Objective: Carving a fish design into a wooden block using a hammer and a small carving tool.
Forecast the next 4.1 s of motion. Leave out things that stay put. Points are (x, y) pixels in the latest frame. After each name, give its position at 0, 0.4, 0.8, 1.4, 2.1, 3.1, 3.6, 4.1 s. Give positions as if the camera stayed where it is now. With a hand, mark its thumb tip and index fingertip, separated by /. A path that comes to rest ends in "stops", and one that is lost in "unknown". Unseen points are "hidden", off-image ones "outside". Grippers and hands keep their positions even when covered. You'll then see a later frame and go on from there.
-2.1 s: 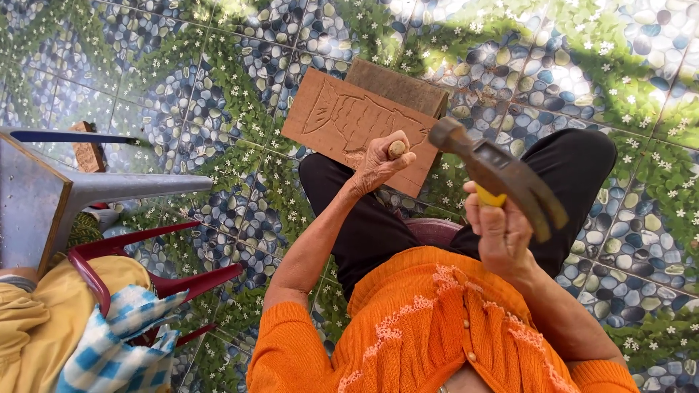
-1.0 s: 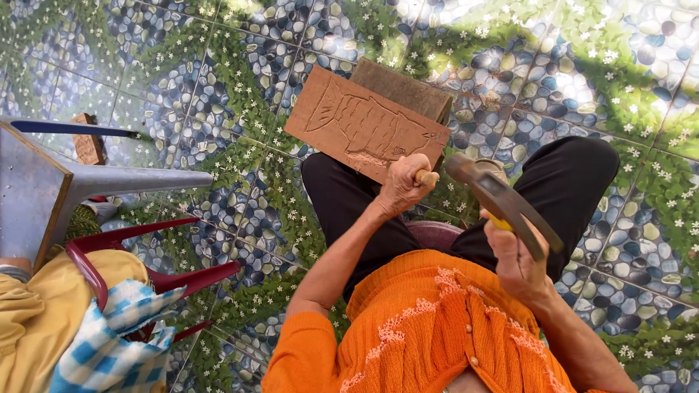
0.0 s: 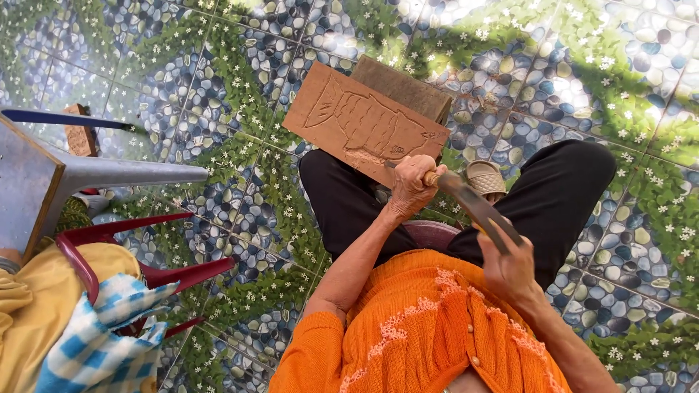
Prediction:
claw hammer with yellow and black handle: (482, 223) (479, 215) (474, 211) (482, 209) (474, 212) (470, 200) (476, 198) (501, 205)
small chisel with wooden handle: (413, 172) (413, 169) (414, 166) (414, 167) (410, 163) stops
left hand: (444, 166)/(433, 177) (445, 160)/(433, 173) (443, 160)/(425, 176) (444, 168)/(431, 173) (442, 153)/(425, 167) (434, 153)/(419, 165) (435, 147)/(421, 160) (434, 143)/(417, 162)
right hand: (480, 235)/(473, 225) (474, 227)/(470, 218) (470, 219)/(466, 215) (484, 222)/(474, 218) (472, 223)/(464, 218) (471, 211)/(461, 208) (477, 206)/(462, 210) (500, 213)/(477, 213)

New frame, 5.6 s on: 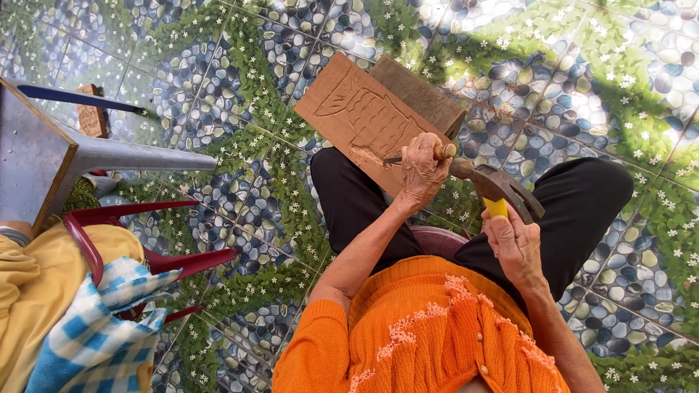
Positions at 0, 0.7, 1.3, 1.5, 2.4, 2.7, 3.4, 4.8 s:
claw hammer with yellow and black handle: (498, 211) (518, 179) (496, 184) (504, 181) (513, 172) (535, 165) (520, 200) (518, 221)
small chisel with wooden handle: (421, 156) (421, 150) (420, 150) (422, 149) (420, 146) (420, 147) (366, 149) (416, 177)
left hand: (451, 149)/(437, 157) (446, 148)/(441, 148) (441, 147)/(440, 144) (445, 146)/(443, 144) (444, 143)/(439, 139) (441, 145)/(436, 140) (395, 143)/(388, 140) (449, 170)/(433, 181)
right hand: (496, 214)/(480, 220) (521, 172)/(497, 180) (497, 175)/(480, 186) (507, 172)/(488, 184) (519, 163)/(497, 171) (545, 152)/(515, 162) (519, 184)/(501, 192) (506, 231)/(497, 227)

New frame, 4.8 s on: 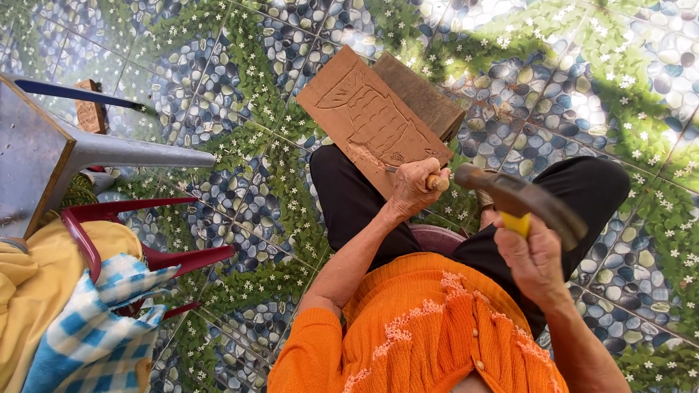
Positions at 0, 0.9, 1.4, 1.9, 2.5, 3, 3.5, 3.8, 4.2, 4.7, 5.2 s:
claw hammer with yellow and black handle: (516, 222) (472, 218) (530, 219) (530, 228) (491, 178) (463, 167) (470, 173) (479, 173) (569, 162) (570, 184) (545, 175)
small chisel with wooden handle: (415, 176) (408, 172) (349, 149) (349, 186) (351, 206) (359, 209) (361, 208) (362, 195) (342, 176) (369, 205) (345, 173)
wooden board with fish carving: (374, 124) (374, 124) (374, 124) (373, 126) (371, 126) (371, 124) (380, 121) (398, 105) (400, 106) (395, 107) (393, 91)
left hand: (448, 170)/(431, 181) (434, 161)/(418, 176) (374, 132)/(370, 127) (376, 187)/(382, 164) (380, 207)/(374, 182) (389, 210)/(379, 181) (385, 216)/(385, 181) (381, 201)/(388, 169) (360, 172)/(358, 177) (382, 181)/(378, 186) (363, 170)/(354, 161)
right hand: (503, 231)/(494, 227) (458, 226)/(457, 226) (525, 214)/(512, 224) (523, 221)/(513, 230) (468, 167)/(477, 164) (438, 158)/(452, 155) (449, 163)/(461, 159) (454, 167)/(468, 164) (547, 148)/(554, 157) (553, 166)/(549, 177) (526, 156)/(526, 167)

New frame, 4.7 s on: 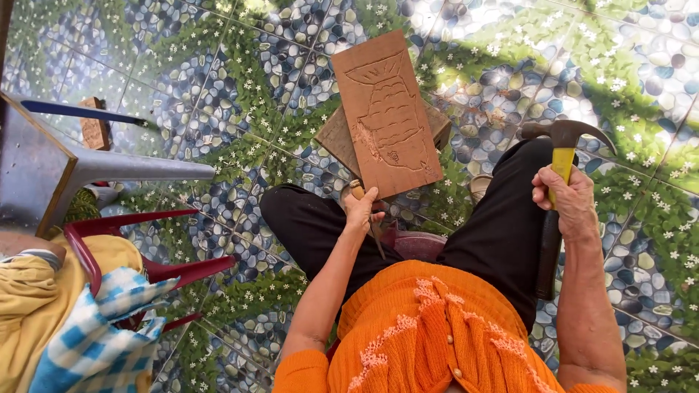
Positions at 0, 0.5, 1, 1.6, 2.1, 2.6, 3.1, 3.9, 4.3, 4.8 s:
claw hammer with yellow and black handle: (559, 186) (535, 177) (537, 180) (547, 178) (547, 177) (548, 178) (557, 181) (547, 180) stops
small chisel with wooden handle: (365, 212) (339, 180) (312, 195) (314, 164) (318, 193) (329, 203) (360, 200) (326, 149) (334, 167) (338, 171)
wooden board with fish carving: (387, 115) (383, 99) (403, 101) (383, 124) (387, 130) (389, 129) (388, 127) (377, 118) stops
left hand: (377, 187)/(373, 192) (356, 178)/(347, 168) (332, 182)/(337, 171) (327, 179)/(315, 170) (337, 195)/(332, 192) (368, 191)/(348, 192) (403, 202)/(400, 172) (348, 143)/(342, 145) (348, 162)/(343, 162) (348, 165)/(346, 165)
right hand: (541, 168)/(538, 180) (515, 159)/(516, 170) (519, 163)/(519, 170) (530, 162)/(529, 172) (530, 160)/(527, 173) (545, 155)/(532, 169) (545, 163)/(540, 174) (534, 161)/(529, 173) stops

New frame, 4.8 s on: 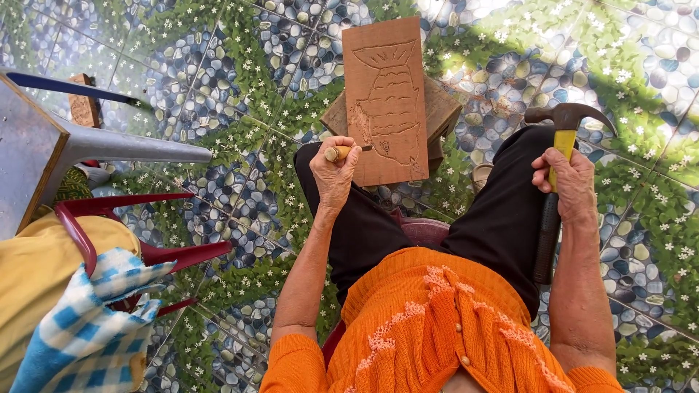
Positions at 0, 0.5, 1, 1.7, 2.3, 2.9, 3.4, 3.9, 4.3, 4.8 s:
claw hammer with yellow and black handle: (559, 168) (561, 169) (561, 169) (477, 205) (453, 237) (453, 240) (447, 229) (446, 226) (455, 231) (444, 220)
small chisel with wooden handle: (345, 152) (350, 154) (355, 155) (385, 179) (385, 169) (384, 166) (385, 165) (385, 162) (395, 160) (389, 157)
left hand: (356, 146)/(353, 146) (362, 149)/(357, 146) (366, 152)/(361, 147) (396, 185)/(395, 171) (401, 178)/(394, 162) (403, 180)/(393, 158) (392, 165)/(392, 158) (397, 164)/(393, 155) (423, 156)/(405, 166) (411, 149)/(396, 164)
right hand: (546, 149)/(541, 161) (548, 151)/(542, 163) (546, 151)/(542, 162) (466, 208)/(464, 225) (441, 240)/(439, 232) (444, 246)/(443, 238) (433, 234)/(440, 228) (434, 230)/(442, 227) (440, 239)/(448, 231) (438, 220)/(444, 224)

